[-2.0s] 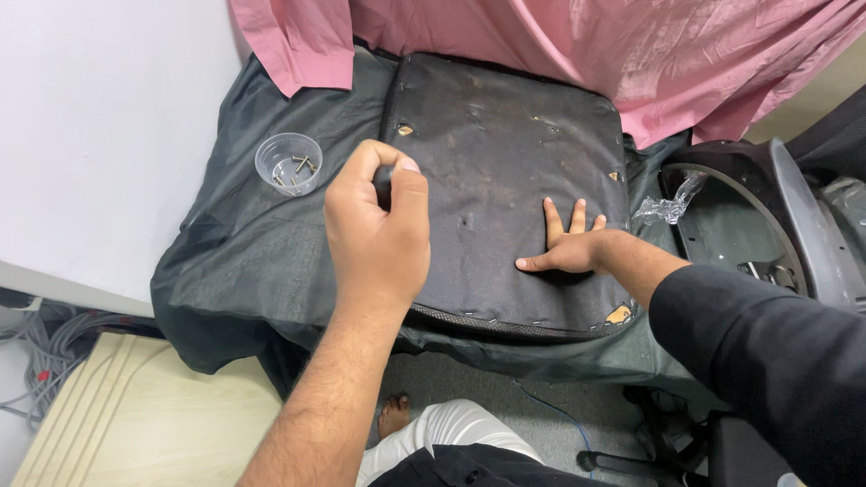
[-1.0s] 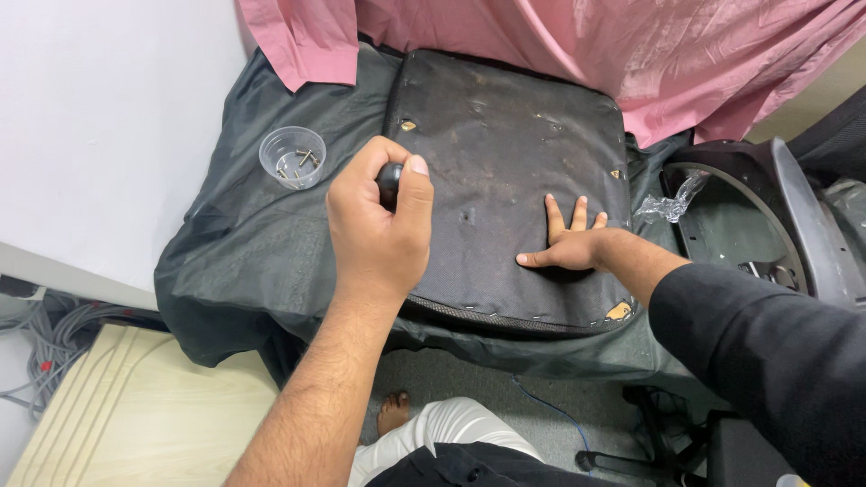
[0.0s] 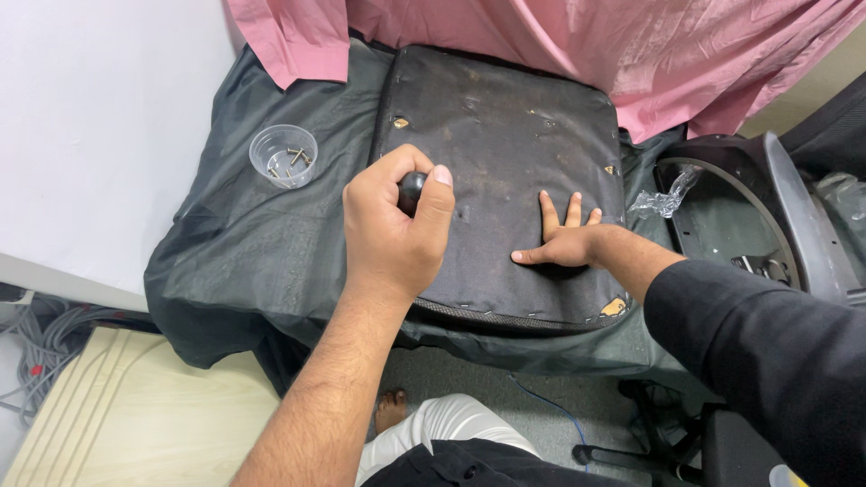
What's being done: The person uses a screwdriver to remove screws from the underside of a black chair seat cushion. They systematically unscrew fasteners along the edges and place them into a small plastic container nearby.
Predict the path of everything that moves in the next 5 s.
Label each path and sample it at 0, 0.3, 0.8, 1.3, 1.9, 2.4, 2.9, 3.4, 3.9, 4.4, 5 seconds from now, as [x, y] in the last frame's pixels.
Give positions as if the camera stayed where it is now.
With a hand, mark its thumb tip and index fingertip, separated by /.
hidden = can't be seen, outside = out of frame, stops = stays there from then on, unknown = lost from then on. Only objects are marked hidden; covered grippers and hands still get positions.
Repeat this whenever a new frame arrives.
black-handled screwdriver: [411, 192] [407, 175] [440, 189] [321, 153] [355, 162] [403, 192] [370, 192] [397, 191] hidden hidden [398, 166]
left hand: [445, 169]/[433, 198] [439, 149]/[423, 176] [475, 179]/[449, 192] [351, 113]/[341, 151] [397, 125]/[377, 161] [417, 135]/[423, 181] [363, 103]/[375, 156] [413, 129]/[425, 145] [374, 147]/[389, 166] [391, 136]/[409, 157] [421, 145]/[436, 162]

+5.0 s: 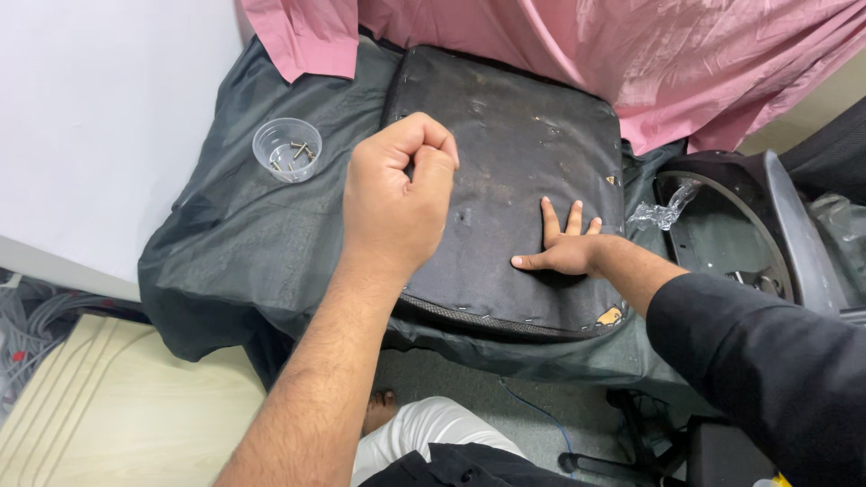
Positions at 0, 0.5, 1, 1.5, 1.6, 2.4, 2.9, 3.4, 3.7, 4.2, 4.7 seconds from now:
black-handled screwdriver: [410, 169] [392, 173] hidden hidden hidden [428, 213] [370, 215] [383, 229] [382, 191] [375, 215] [383, 220]
left hand: [434, 149]/[448, 166] [400, 140]/[415, 158] [382, 174]/[396, 196] [390, 155]/[406, 178] [398, 145]/[414, 170] [475, 194]/[448, 218] [391, 167]/[390, 187] [391, 167]/[394, 207] [423, 176]/[419, 212] [373, 153]/[382, 187] [384, 162]/[394, 193]

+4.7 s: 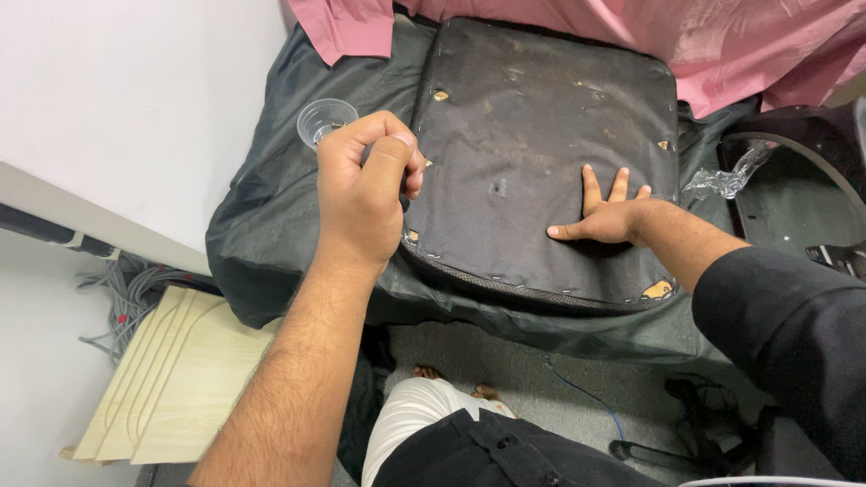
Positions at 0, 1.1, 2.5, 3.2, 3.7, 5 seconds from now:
black-handled screwdriver: [403, 195] [429, 158] [450, 155] [390, 191] [351, 140] [411, 156]
left hand: [401, 139]/[413, 168] [466, 150]/[455, 173] [485, 131]/[464, 158] [391, 134]/[384, 165] [373, 99]/[382, 141] [451, 153]/[435, 179]

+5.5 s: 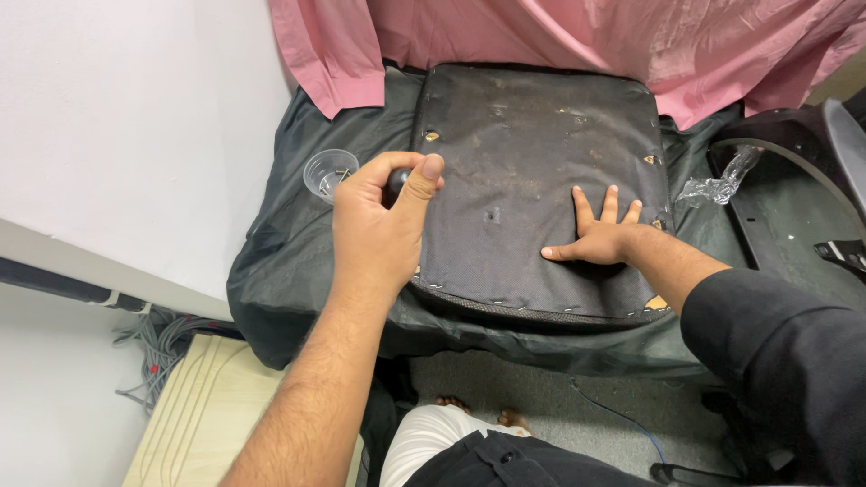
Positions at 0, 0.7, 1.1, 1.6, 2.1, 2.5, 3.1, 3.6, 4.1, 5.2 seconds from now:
black-handled screwdriver: [398, 184] [403, 191] [375, 189] [388, 184] [376, 184] [382, 184] [394, 181] [398, 177] [409, 173] [388, 173]
left hand: [440, 162]/[433, 180] [434, 168]/[432, 202] [402, 168]/[408, 200] [418, 153]/[414, 184] [403, 145]/[405, 177] [409, 147]/[411, 180] [434, 145]/[414, 176] [436, 140]/[420, 173] [445, 137]/[429, 173] [421, 138]/[409, 167]

